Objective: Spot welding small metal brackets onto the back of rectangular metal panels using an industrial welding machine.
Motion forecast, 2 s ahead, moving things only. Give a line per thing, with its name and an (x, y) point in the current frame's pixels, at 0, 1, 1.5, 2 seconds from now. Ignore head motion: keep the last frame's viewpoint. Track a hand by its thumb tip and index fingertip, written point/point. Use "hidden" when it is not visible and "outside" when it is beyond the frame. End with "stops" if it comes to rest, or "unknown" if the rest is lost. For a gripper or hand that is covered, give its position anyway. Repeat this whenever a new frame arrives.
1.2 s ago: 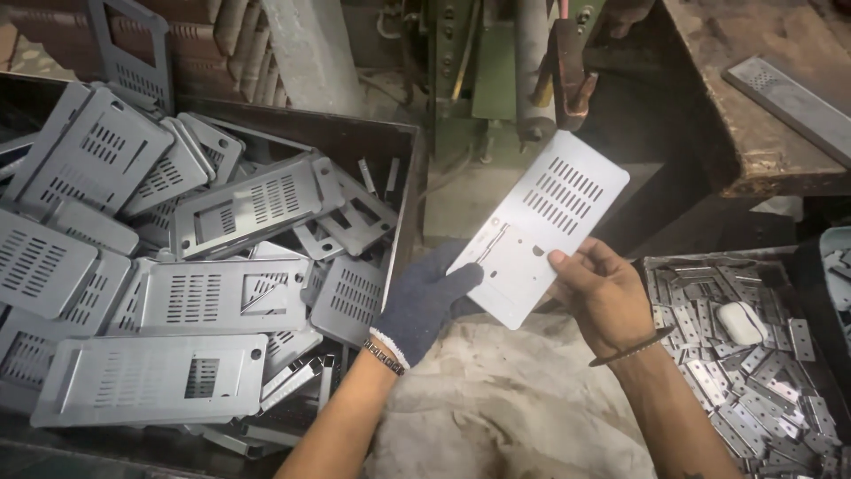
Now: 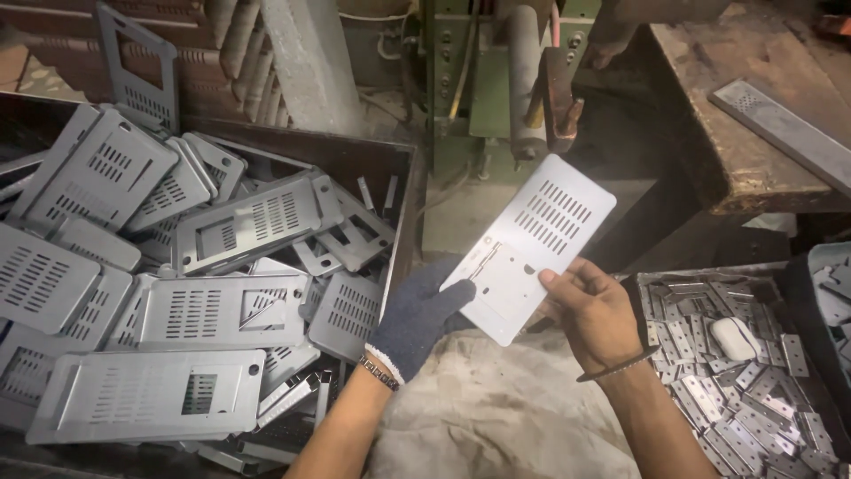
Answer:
gray slotted metal panel: (529, 249) (526, 248) (524, 249) (616, 220)
left hand: (468, 287)/(483, 267) (467, 289)/(475, 265) (467, 290)/(476, 267) (556, 263)/(563, 240)
right hand: (549, 275)/(548, 265) (544, 273)/(546, 262) (544, 274)/(544, 262) (645, 249)/(635, 239)

